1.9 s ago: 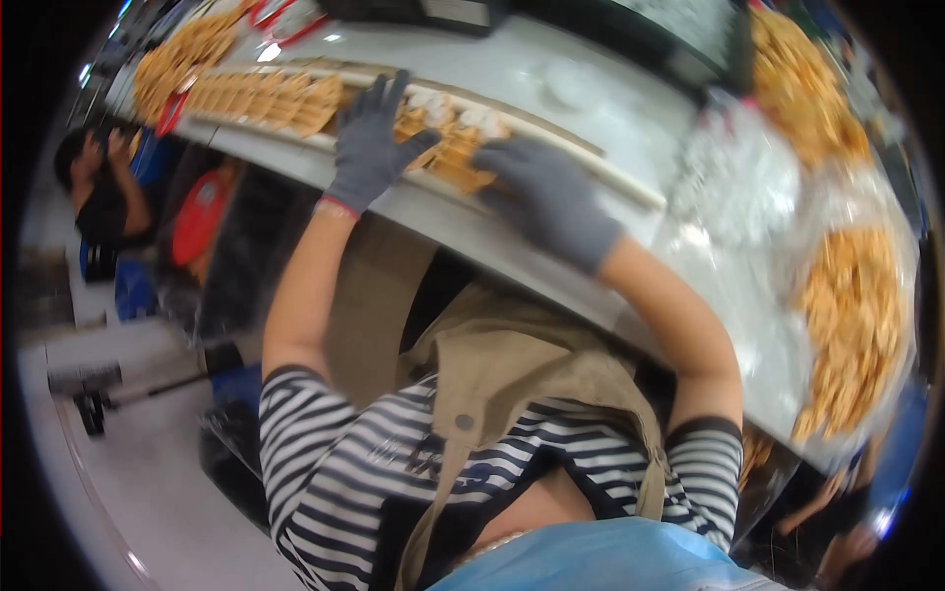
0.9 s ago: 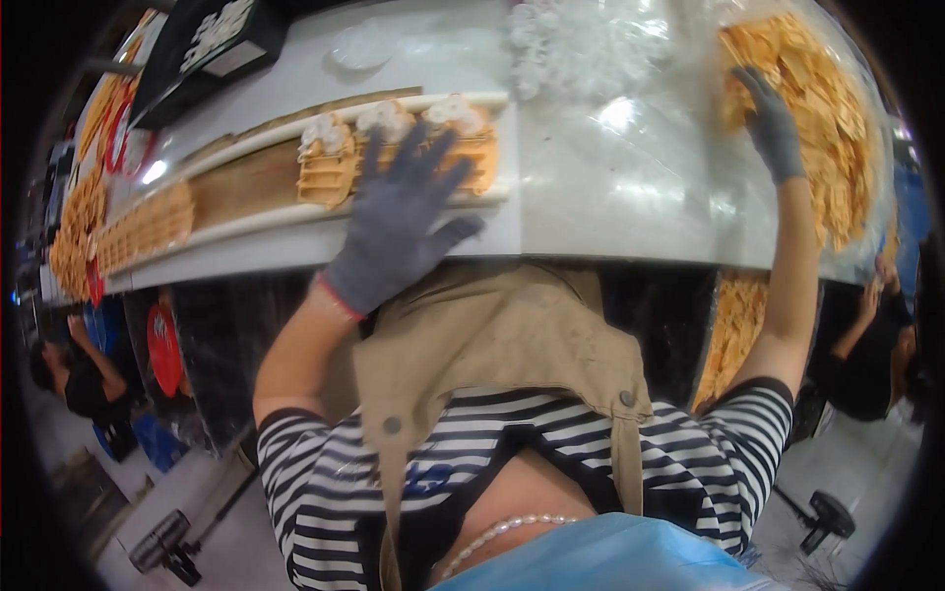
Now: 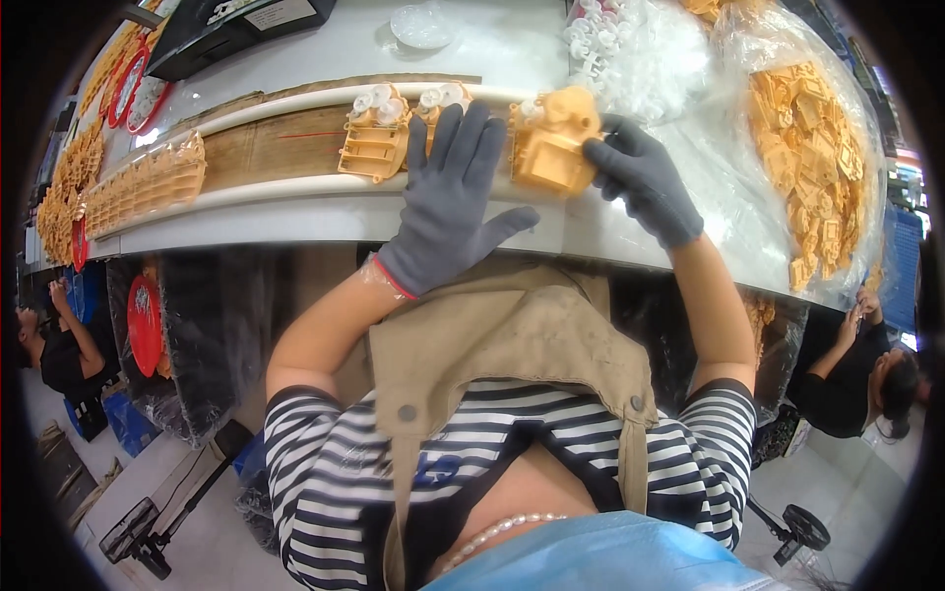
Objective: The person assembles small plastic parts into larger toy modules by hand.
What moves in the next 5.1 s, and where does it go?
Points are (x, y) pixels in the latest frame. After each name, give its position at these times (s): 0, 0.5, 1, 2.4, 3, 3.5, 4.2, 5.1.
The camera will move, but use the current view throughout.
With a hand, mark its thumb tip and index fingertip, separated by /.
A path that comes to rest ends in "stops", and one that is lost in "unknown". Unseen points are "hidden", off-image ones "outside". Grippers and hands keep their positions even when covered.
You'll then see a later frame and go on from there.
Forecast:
orange housing with white gears: (524, 133) (548, 157) (541, 162) (576, 158) (559, 178) (575, 214) (551, 132) (580, 112)
orange plastic cover: (558, 140) (552, 140) (554, 153) (582, 155) (576, 179) (592, 215) (561, 130) (596, 105)
left hand: (528, 215)/(499, 124) (552, 201)/(544, 126) (557, 186)/(550, 114) (588, 186)/(590, 126) (563, 177)/(556, 106) (584, 216)/(588, 167) (584, 188)/(565, 133) (582, 150)/(571, 90)
right hand: (590, 142)/(584, 129) (563, 132)/(575, 117) (564, 140)/(564, 119) (630, 111)/(599, 80) (582, 213)/(606, 129) (584, 263)/(607, 178) (593, 141)/(584, 108) (595, 137)/(606, 76)

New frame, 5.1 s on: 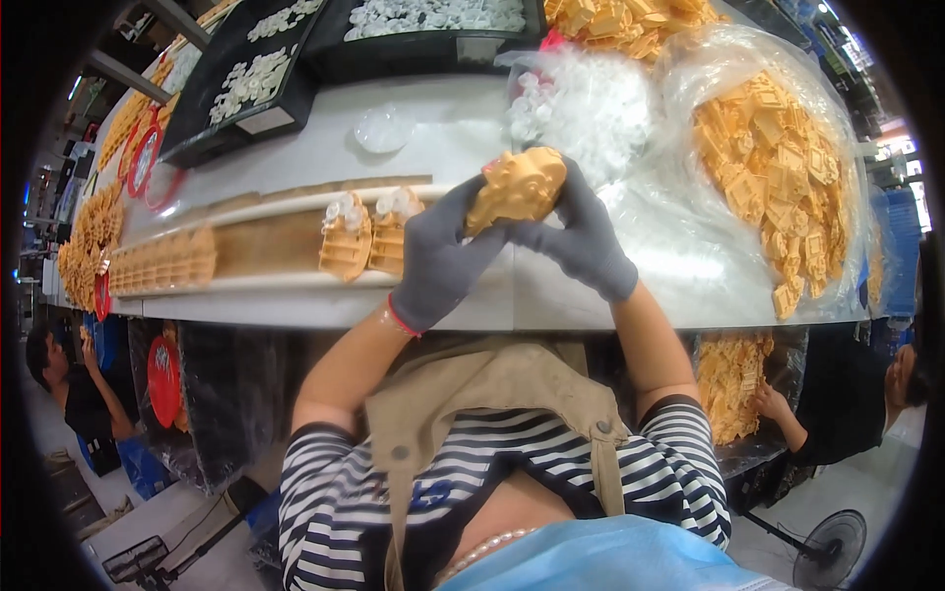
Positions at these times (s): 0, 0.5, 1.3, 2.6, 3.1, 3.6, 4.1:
orange housing with white gears: (344, 236) (356, 220) (332, 240) (522, 269) (504, 259) (532, 271) (544, 275)
orange plastic cover: hidden hidden hidden (598, 183) (515, 247) (540, 264) (547, 269)
left hand: (511, 232)/(494, 177) (371, 233)/(337, 198) (331, 233)/(312, 200) (522, 276)/(531, 230) (508, 231)/(516, 209) (547, 269)/(535, 224) (555, 292)/(551, 238)
right hand: (517, 219)/(528, 155) outside (724, 136)/(731, 138) (627, 198)/(628, 173) (539, 265)/(523, 244) (607, 214)/(587, 203) (590, 208)/(558, 227)

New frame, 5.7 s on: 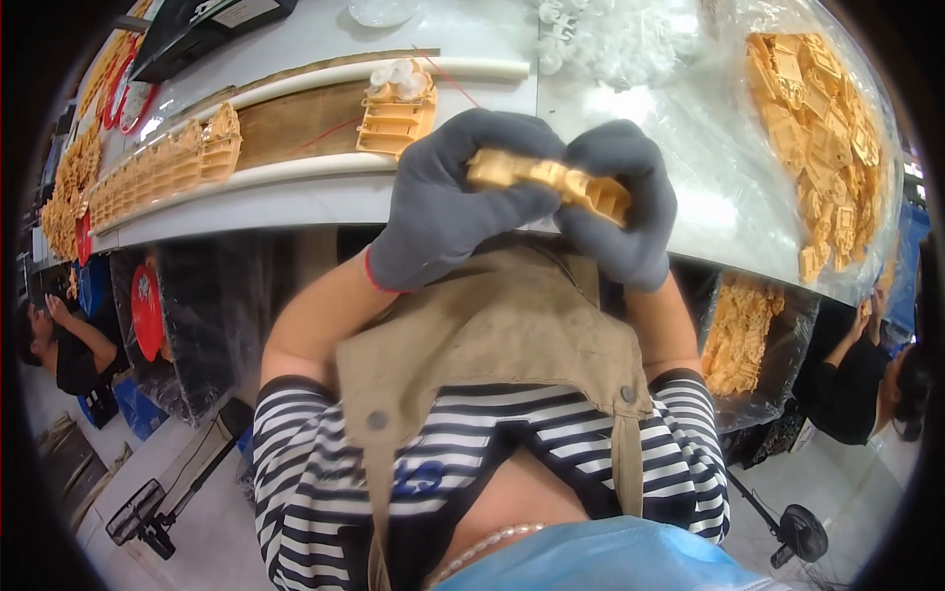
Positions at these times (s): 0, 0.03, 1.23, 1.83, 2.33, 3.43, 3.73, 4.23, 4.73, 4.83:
orange housing with white gears: (549, 185) (547, 180) (554, 135) (579, 175) (567, 174) hidden hidden hidden hidden hidden
orange housing with white gears: (397, 108) (397, 108) (397, 108) (397, 108) (397, 108) (399, 104) (392, 119) (434, 106) (511, 148) (505, 155)
orange plastic cover: (549, 180) (548, 176) (560, 144) (583, 182) (571, 179) hidden hidden hidden hidden hidden
orange plastic cover: hidden hidden hidden hidden hidden hidden hidden hidden (639, 70) (610, 87)
left hand: (541, 201)/(536, 141) (540, 199)/(536, 140) (557, 175)/(530, 64) (576, 200)/(589, 119) (573, 187)/(588, 112) (415, 120)/(377, 58) (405, 130)/(362, 66) (424, 104)/(411, 65) (496, 140)/(519, 116) (482, 114)/(526, 109)
right hand: (552, 215)/(570, 153) (550, 214)/(568, 152) (588, 166)/(578, 70) (709, 127)/(627, 132) (697, 137)/(605, 134) unknown

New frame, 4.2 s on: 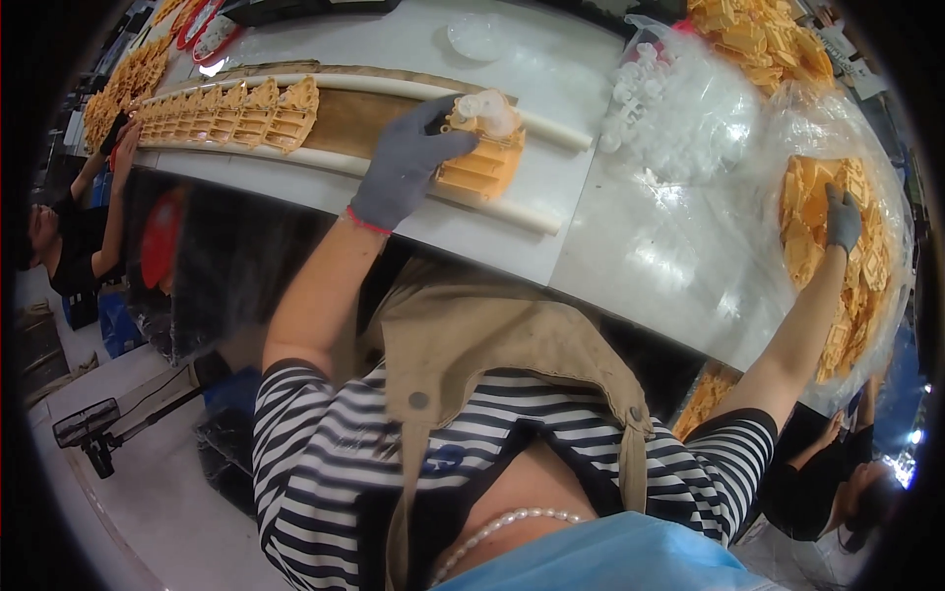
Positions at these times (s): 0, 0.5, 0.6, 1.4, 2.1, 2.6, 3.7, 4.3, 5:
orange housing with white gears: (481, 148) (538, 216) (530, 220) (546, 242) (573, 254) (575, 237) (549, 277) (555, 294) (597, 279)
orange plastic cover: hidden (680, 171) (648, 182) (558, 232) (581, 248) (580, 231) (547, 280) (553, 297) (598, 284)
left hand: (473, 144)/(472, 99) (528, 204)/(556, 185) (522, 176)/(564, 179) (536, 171)/(577, 172) (576, 285)/(600, 208) (576, 264)/(595, 185) (520, 302)/(547, 224) (544, 339)/(576, 259) (597, 295)/(630, 228)
right hand: (828, 182)/(842, 188) (709, 200)/(719, 181) (673, 209)/(687, 191) (603, 267)/(583, 246) (669, 237)/(616, 202) (702, 217)/(620, 180) (539, 324)/(580, 230) (542, 307)/(588, 271) (709, 266)/(648, 234)

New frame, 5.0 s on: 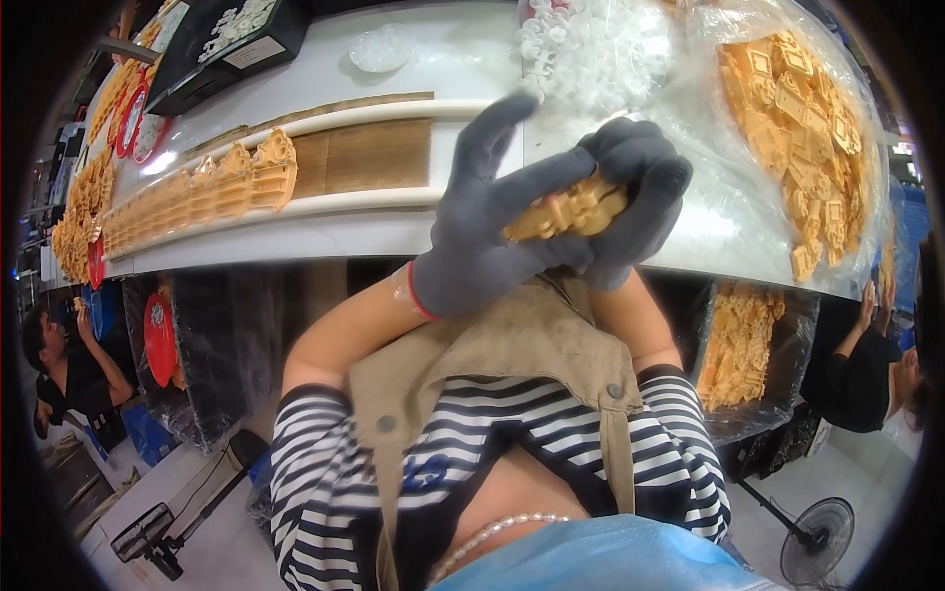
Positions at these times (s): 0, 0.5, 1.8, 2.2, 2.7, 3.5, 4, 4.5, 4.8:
orange housing with white gears: (565, 208) (573, 215) (552, 203) (503, 169) (502, 142) (502, 142) (501, 170) (519, 187) (520, 195)
orange plastic cover: (570, 216) (578, 220) (558, 207) (510, 167) (512, 139) (511, 140) (504, 165) (518, 192) (520, 199)
left hand: (576, 231)/(576, 151) (579, 236)/(586, 175) (565, 224)/(573, 160) (478, 150)/(478, 111) (515, 157)/(489, 84) (526, 169)/(497, 93) (459, 147)/(485, 98) (476, 186)/(498, 128) (476, 196)/(502, 142)
right hand: (662, 159)/(598, 155) (667, 145)/(597, 165) (647, 127)/(578, 155) (615, 127)/(571, 97) (497, 190)/(533, 105) (502, 201)/(525, 112) (514, 210)/(546, 100) (511, 213)/(540, 154) (510, 216)/(539, 167)

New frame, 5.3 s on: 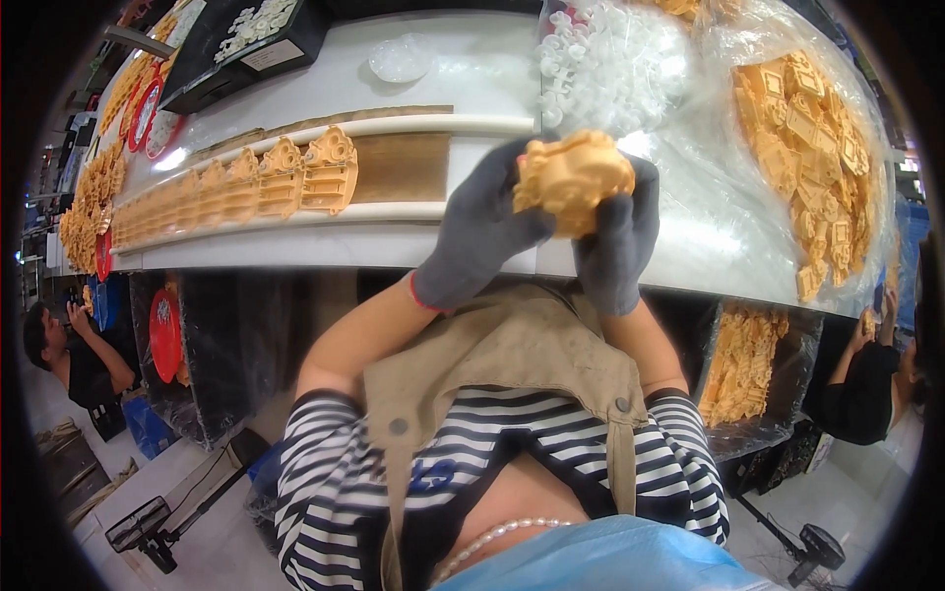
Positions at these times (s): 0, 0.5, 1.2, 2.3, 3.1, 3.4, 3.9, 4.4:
orange housing with white gears: (571, 183) (583, 200) (595, 214) (515, 138) (497, 178) (490, 182) (494, 168) (478, 176)
orange plastic cover: (577, 180) (588, 208) (600, 218) (526, 136) (613, 130) (606, 168) (561, 201) (561, 201)
left hand: (546, 213)/(538, 145) (571, 221)/(569, 150) (592, 234)/(601, 175) (495, 145)/(487, 95) (473, 179)/(505, 118) (448, 153)/(516, 138) (523, 207)/(476, 115) (515, 227)/(462, 113)
right hand: (620, 192)/(601, 158) (684, 154)/(614, 150) (620, 154)/(612, 131) (503, 190)/(544, 124) (637, 142)/(621, 117) (623, 171)/(630, 150) (612, 169)/(614, 147) (522, 157)/(495, 130)

